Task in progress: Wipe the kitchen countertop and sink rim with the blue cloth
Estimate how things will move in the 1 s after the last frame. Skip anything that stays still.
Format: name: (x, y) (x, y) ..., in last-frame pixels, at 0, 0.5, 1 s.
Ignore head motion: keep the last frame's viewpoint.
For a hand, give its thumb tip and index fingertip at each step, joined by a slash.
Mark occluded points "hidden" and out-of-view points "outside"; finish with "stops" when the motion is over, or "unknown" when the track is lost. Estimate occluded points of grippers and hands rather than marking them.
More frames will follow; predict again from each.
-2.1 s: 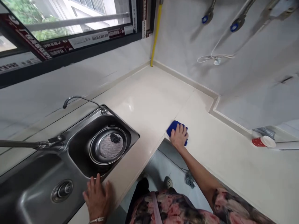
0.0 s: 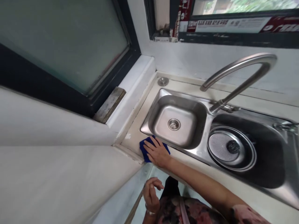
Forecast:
blue cloth: (152, 148) (133, 140) (151, 147)
left hand: (151, 185)/(156, 180) (151, 182)/(155, 177) (149, 162)/(153, 162)
right hand: (148, 155)/(143, 146) (127, 144)/(124, 145) (147, 156)/(141, 151)

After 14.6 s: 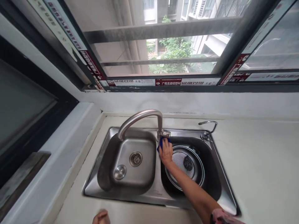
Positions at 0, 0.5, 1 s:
blue cloth: (163, 143) (155, 152) (155, 139)
right hand: (161, 146)/(162, 139) (150, 156)/(148, 150) (150, 146)/(148, 141)

